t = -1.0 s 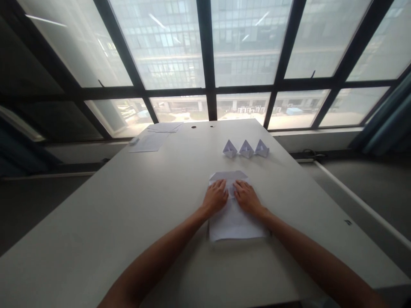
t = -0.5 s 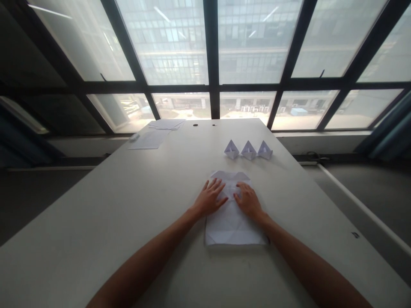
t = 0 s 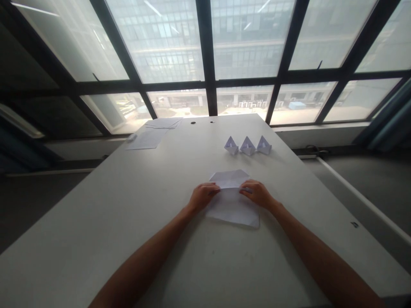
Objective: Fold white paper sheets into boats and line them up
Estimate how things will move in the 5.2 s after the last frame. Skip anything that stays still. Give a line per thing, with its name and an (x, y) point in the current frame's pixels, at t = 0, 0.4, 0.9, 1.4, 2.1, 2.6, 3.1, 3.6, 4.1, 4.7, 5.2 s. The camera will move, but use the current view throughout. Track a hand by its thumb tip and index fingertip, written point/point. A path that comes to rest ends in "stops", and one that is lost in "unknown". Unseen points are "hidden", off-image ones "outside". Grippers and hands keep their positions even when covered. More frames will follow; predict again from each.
white paper sheet (origami boat): (231, 199) (230, 191) (234, 201) (233, 199) (230, 202) (224, 199) (231, 201) (232, 201) (232, 196) (231, 198) (230, 186)
left hand: (219, 190)/(221, 190) (211, 175)/(211, 179) (232, 201)/(231, 187) (228, 199)/(224, 183) (226, 196)/(228, 185) (217, 188)/(213, 176) (230, 200)/(233, 194) (233, 213)/(232, 191) (228, 200)/(229, 197) (223, 197)/(223, 187) (218, 185)/(218, 188)
right hand: (241, 192)/(240, 190) (249, 176)/(251, 174) (239, 188)/(236, 177) (240, 192)/(242, 180) (234, 195)/(235, 200) (231, 201)/(227, 194) (235, 195)/(229, 192) (236, 195)/(230, 192) (235, 206)/(235, 199) (240, 198)/(240, 188) (243, 187)/(240, 191)

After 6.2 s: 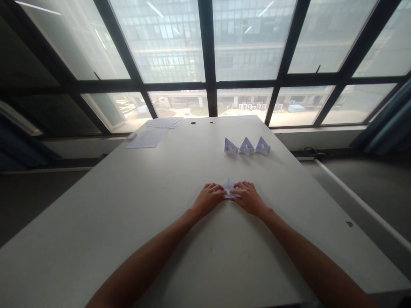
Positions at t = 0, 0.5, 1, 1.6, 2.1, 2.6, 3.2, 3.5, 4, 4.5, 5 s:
white paper sheet (origami boat): (229, 190) (230, 190) (230, 187) (229, 187) (231, 185) (231, 185) (231, 186) (231, 186) (230, 186) (230, 185) (228, 178)
left hand: (226, 198)/(227, 195) (222, 198)/(220, 188) (217, 192)/(216, 185) (215, 187)/(215, 187) (216, 185)/(214, 186) (216, 185)/(217, 181) (217, 187)/(216, 188) (218, 187)/(218, 189) (214, 181)/(212, 178) (217, 183)/(218, 186) (212, 180)/(213, 183)
right hand: (231, 198)/(229, 193) (237, 194)/(239, 186) (240, 190)/(241, 187) (240, 189)/(243, 188) (240, 187)/(245, 185) (241, 186)/(246, 185) (241, 187)/(244, 187) (241, 188)/(245, 187) (241, 187)/(244, 187) (242, 183)/(244, 183) (251, 176)/(247, 179)

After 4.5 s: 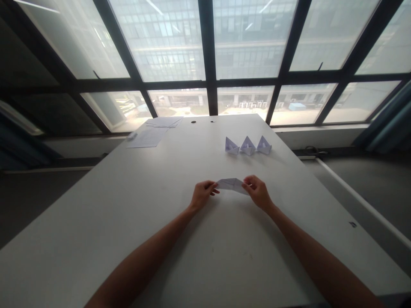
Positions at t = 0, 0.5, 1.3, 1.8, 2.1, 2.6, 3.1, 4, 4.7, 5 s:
white paper sheet (origami boat): (231, 185) (229, 177) (227, 174) (230, 175) (229, 173) (231, 177) (232, 187) (231, 192) (232, 190) (234, 186)
left hand: (218, 183)/(219, 186) (214, 180)/(214, 182) (213, 179)/(214, 182) (215, 180)/(216, 183) (214, 179)/(214, 183) (215, 182)/(217, 181) (218, 191)/(221, 185) (229, 203)/(227, 182) (229, 199)/(228, 181) (226, 197)/(226, 179)
right hand: (243, 182)/(245, 183) (252, 176)/(248, 178) (249, 181)/(245, 178) (251, 176)/(256, 171) (248, 178)/(247, 174) (250, 179)/(248, 176) (250, 184)/(250, 185) (240, 192)/(241, 181) (238, 192)/(235, 185) (243, 188)/(241, 180)

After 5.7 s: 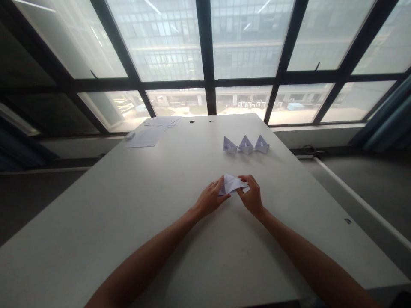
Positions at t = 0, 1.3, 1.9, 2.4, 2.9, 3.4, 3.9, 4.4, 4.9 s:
white paper sheet (origami boat): (232, 184) (231, 186) (229, 188) (232, 188) (227, 180) (227, 190) (228, 191) (227, 188) (225, 194)
left hand: (229, 196)/(225, 176) (224, 189)/(224, 174) (221, 191)/(224, 171) (223, 190)/(228, 177) (225, 187)/(213, 167) (222, 191)/(224, 191) (222, 191)/(223, 189) (220, 187)/(221, 175) (227, 198)/(230, 184)
right hand: (239, 187)/(238, 179) (236, 194)/(231, 180) (238, 195)/(234, 175) (243, 187)/(236, 177) (234, 188)/(232, 184) (238, 189)/(235, 191) (243, 180)/(236, 175) (230, 192)/(240, 173) (224, 199)/(223, 183)

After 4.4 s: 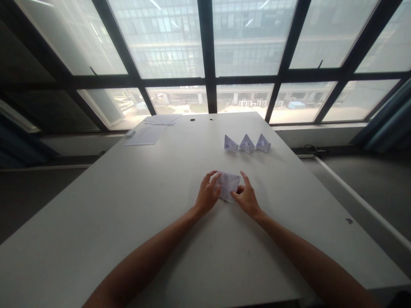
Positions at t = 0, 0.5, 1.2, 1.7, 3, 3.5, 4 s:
white paper sheet (origami boat): (228, 187) (226, 192) (227, 196) (226, 195) (226, 191) (229, 188) (230, 186)
left hand: (221, 186)/(223, 174) (228, 197)/(231, 183) (221, 188)/(223, 191) (219, 191)/(222, 184) (226, 196)/(228, 183) (227, 196)/(226, 184) (227, 192)/(227, 184)
right hand: (231, 191)/(241, 172) (224, 198)/(224, 182) (236, 190)/(235, 192) (234, 194)/(233, 185) (225, 198)/(224, 183) (236, 194)/(234, 184) (232, 190)/(233, 181)

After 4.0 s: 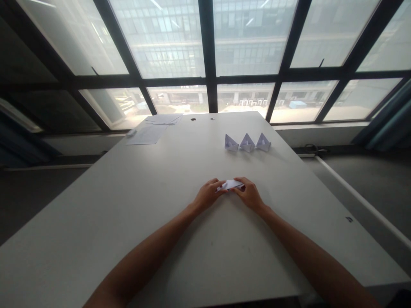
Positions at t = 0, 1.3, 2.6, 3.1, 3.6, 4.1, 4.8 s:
white paper sheet (origami boat): (231, 185) (229, 193) (228, 195) (231, 192) (231, 190) (248, 180) (263, 200)
left hand: (227, 191)/(227, 183) (228, 185)/(226, 190) (228, 191)/(230, 188) (226, 188)/(228, 186) (228, 186)/(229, 184) (246, 182)/(244, 173) (254, 187)/(259, 185)
right hand: (232, 188)/(233, 180) (230, 186)/(231, 191) (231, 189)/(236, 191) (238, 189)/(235, 180) (235, 185)/(233, 180) (255, 182)/(257, 177) (284, 203)/(277, 204)

